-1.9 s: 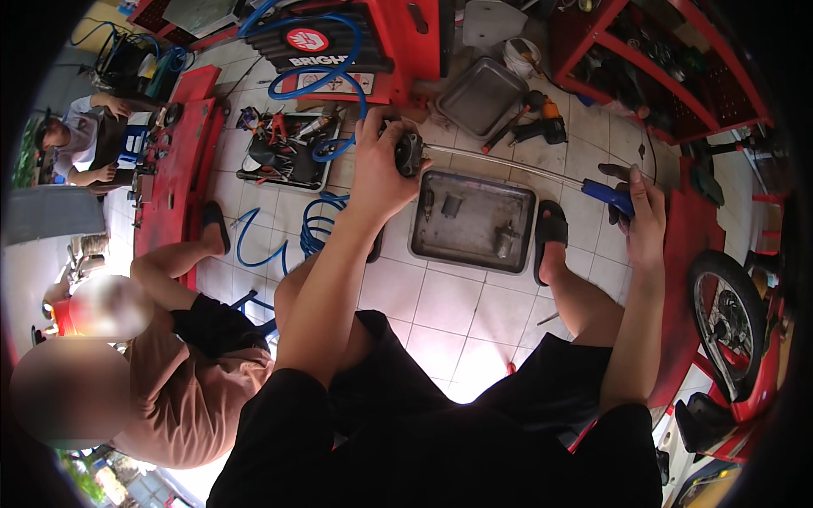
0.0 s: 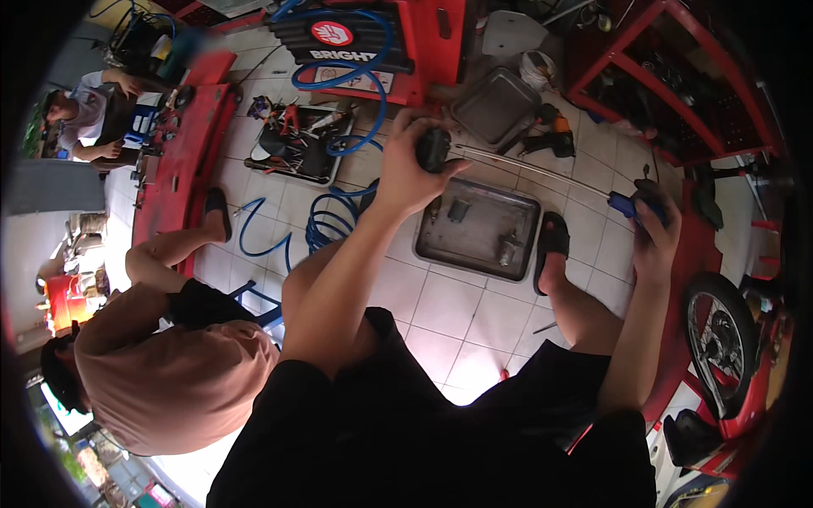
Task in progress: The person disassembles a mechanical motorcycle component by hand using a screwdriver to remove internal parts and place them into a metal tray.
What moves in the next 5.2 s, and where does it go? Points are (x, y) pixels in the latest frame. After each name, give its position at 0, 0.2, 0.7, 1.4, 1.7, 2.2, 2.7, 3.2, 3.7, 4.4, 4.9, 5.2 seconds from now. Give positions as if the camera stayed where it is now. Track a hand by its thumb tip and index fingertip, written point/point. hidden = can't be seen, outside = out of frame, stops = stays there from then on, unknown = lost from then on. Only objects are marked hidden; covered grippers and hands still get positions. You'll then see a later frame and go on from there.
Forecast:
long blue-handled screwdriver: (565, 179) (582, 163) (587, 170) (578, 165) (578, 162) (579, 158) (511, 204) (461, 241) (466, 239) (540, 163) (489, 145) (505, 184)
round metal motor end cap: (432, 149) (435, 145) (488, 194) (505, 186) (505, 184) (485, 164) (412, 128) hidden hidden (433, 139) (451, 153) (393, 123)
left hand: (466, 167)/(445, 135) (470, 160)/(448, 130) (500, 200)/(498, 172) (496, 214)/(510, 176) (493, 208)/(507, 172) (487, 181)/(483, 145) (450, 127)/(428, 116) (430, 113)/(425, 96) (418, 112)/(417, 101) (399, 92)/(448, 101) (420, 111)/(471, 116) (353, 98)/(406, 89)
right hand: (641, 206)/(637, 184) (655, 196)/(636, 169) (529, 198)/(532, 194) (521, 198)/(527, 204) (522, 195)/(528, 200) (532, 184)/(537, 189) (487, 222)/(493, 229) (443, 250)/(450, 258) (449, 247)/(453, 255) (523, 203)/(531, 176) (507, 211)/(513, 182) (539, 229)/(540, 202)

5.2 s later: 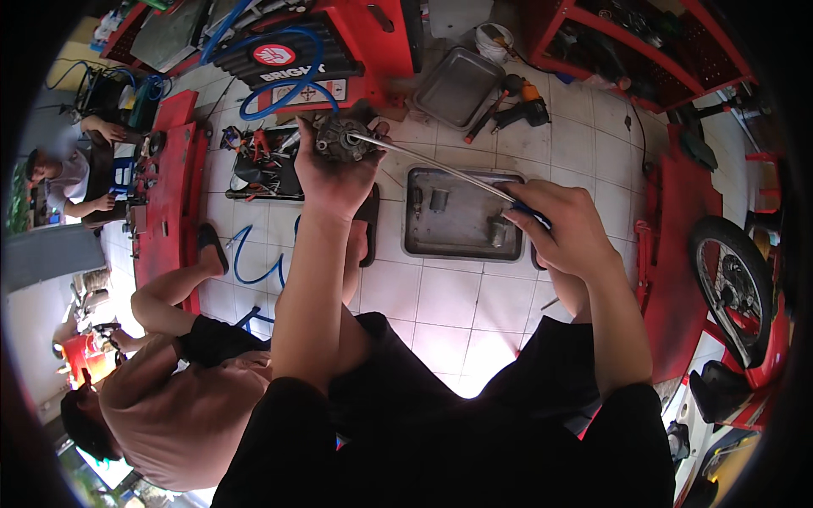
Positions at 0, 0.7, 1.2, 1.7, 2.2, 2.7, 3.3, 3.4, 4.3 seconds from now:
long blue-handled screwdriver: (464, 177) (472, 170) (443, 174) (432, 175) (442, 169) (443, 175) (463, 146) (460, 143) (465, 199)
round metal motor end cap: (343, 138) (357, 135) (363, 138) (342, 136) (346, 132) (347, 134) (398, 111) (401, 112) (426, 174)
left hand: (298, 123)/(348, 101) (297, 122)/(343, 106) (290, 127)/(328, 104) (279, 137)/(313, 106) (282, 124)/(329, 103) (294, 121)/(325, 103) (285, 128)/(307, 108) (287, 132)/(309, 114) (297, 136)/(316, 118)
right hand: (510, 217)/(505, 188) (519, 209)/(517, 186) (477, 208)/(474, 194) (477, 210)/(473, 193) (492, 204)/(490, 184) (490, 211)/(485, 195) (496, 198)/(494, 183) (497, 192)/(497, 177) (475, 221)/(483, 217)

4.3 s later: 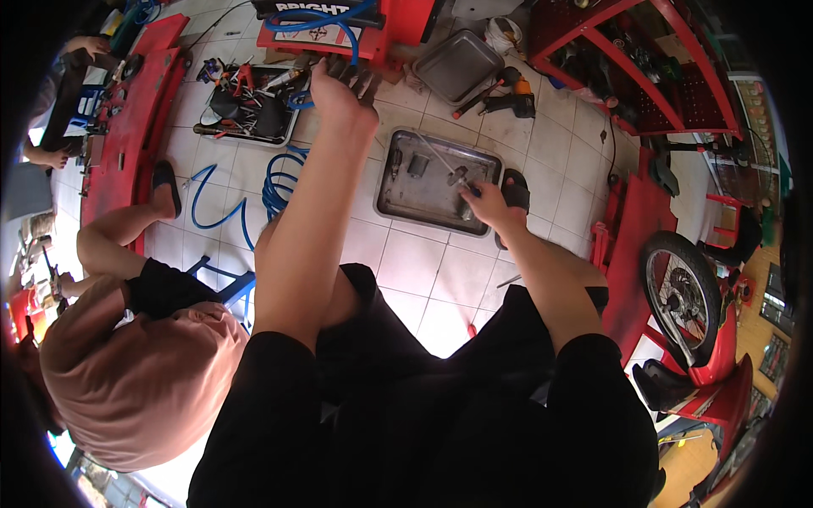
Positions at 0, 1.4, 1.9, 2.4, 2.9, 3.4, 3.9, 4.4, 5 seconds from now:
long blue-handled screwdriver: (450, 168) (434, 204) (448, 185) (451, 190) (450, 195) (439, 173) (455, 187) (451, 193) (452, 206)
round metal motor end cap: (414, 137) (410, 186) stops
left hand: (321, 62)/(341, 51) (309, 60)/(331, 47) (337, 60)/(356, 56) (381, 68)/(394, 70) (402, 72)/(413, 73) (382, 69)/(395, 69) (384, 69)/(402, 67) stops
right hand: (458, 190)/(464, 187) (439, 222)/(443, 225) (469, 209)/(477, 201) (472, 210)/(476, 197) (473, 213)/(475, 200) (462, 196)/(466, 182) (470, 199)/(475, 185) (472, 208)/(477, 194) (470, 218)/(472, 199)

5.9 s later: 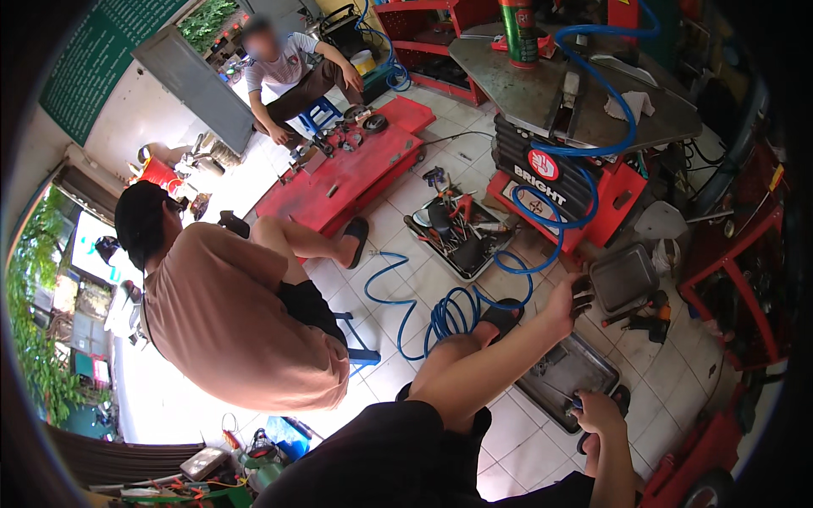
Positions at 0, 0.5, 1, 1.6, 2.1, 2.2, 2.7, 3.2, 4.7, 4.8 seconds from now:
long blue-handled screwdriver: (564, 395) (565, 396) (563, 400) (563, 398) (567, 399) (566, 398) (565, 395) (593, 363) (584, 373) (584, 372)
left hand: (576, 274)/(589, 276) (576, 274)/(589, 276) (580, 275)/(590, 278) (580, 273)/(589, 278) (580, 271)/(590, 275) (581, 270)/(591, 274) (583, 265)/(593, 269) (588, 266)/(598, 269) (587, 253)/(596, 260) (587, 253)/(596, 260)
right hand: (573, 412)/(581, 400) (572, 412)/(581, 400) (572, 413)/(579, 399) (571, 413)/(580, 400) (572, 413)/(581, 396) (572, 413)/(581, 396) (573, 410)/(582, 395) (599, 384)/(609, 371) (594, 388)/(600, 373) (594, 389)/(600, 375)

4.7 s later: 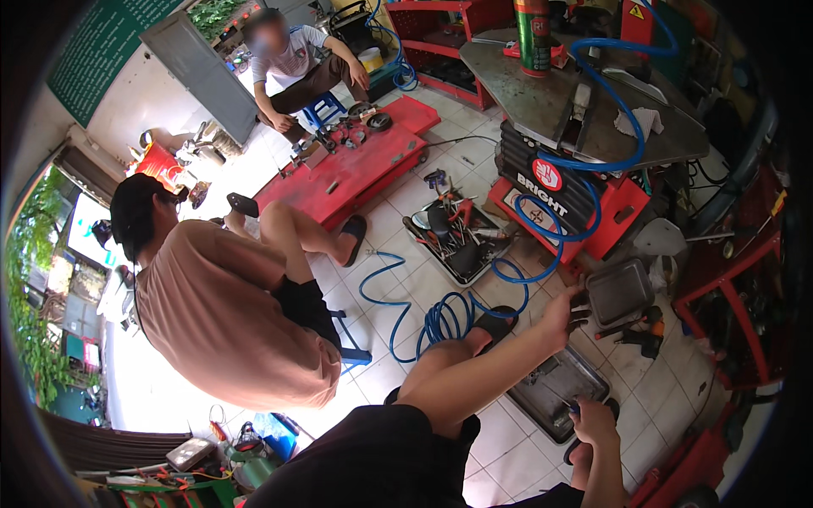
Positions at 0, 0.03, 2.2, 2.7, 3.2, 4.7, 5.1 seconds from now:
long blue-handled screwdriver: (564, 401) (564, 400) hidden hidden (633, 450) hidden (572, 435)
cylindrical starter motor with cap: (560, 418) (560, 418) (560, 418) (560, 418) (560, 418) hidden (577, 410)
right hand: (573, 417)/(581, 402) (572, 418)/(580, 404) (422, 507)/(437, 488) outside/(426, 501) (580, 439)/(584, 436) (539, 422)/(548, 426) (570, 427)/(574, 424)

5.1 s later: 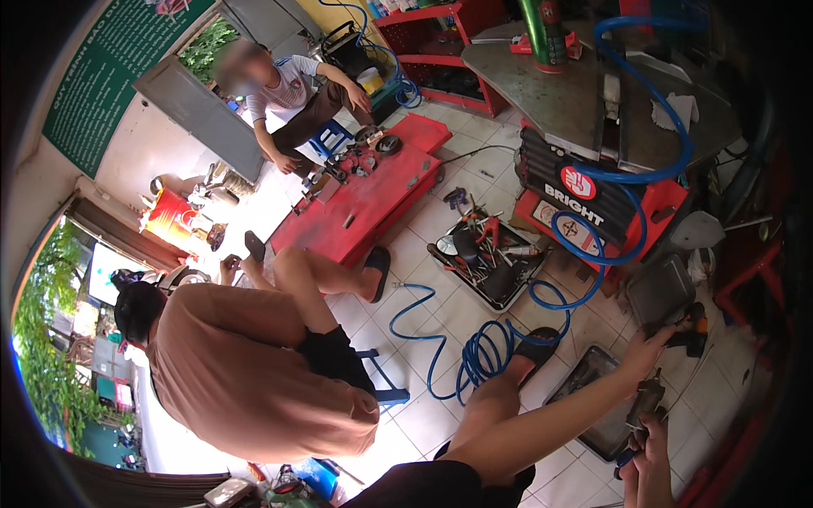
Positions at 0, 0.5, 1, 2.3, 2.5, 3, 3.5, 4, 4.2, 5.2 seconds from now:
long blue-handled screwdriver: (645, 425) (704, 382) (667, 364) (707, 369) (739, 370) (674, 371) (674, 367) (675, 365) (674, 365) (669, 382)
cylindrical starter motor with cap: (647, 399) (683, 363) (680, 354) (653, 334) (651, 312) (637, 282) (635, 280) (631, 279) (631, 280) (632, 294)
left hand: (668, 325)/(666, 327) (677, 328)/(669, 330) (653, 318)/(667, 332) (659, 315)/(655, 312) (658, 301)/(652, 289) (654, 300)/(637, 270) (649, 301)/(637, 266) (648, 299)/(634, 263) (647, 299)/(633, 264) (639, 313)/(632, 273)
right hand: (644, 417)/(646, 414) (664, 385)/(674, 374) (667, 379)/(688, 356) (682, 387)/(702, 348) (710, 373)/(702, 355) (683, 412)/(689, 387) (683, 413)/(688, 389) (685, 411)/(689, 387) (683, 412)/(689, 387) (682, 418)/(680, 403)

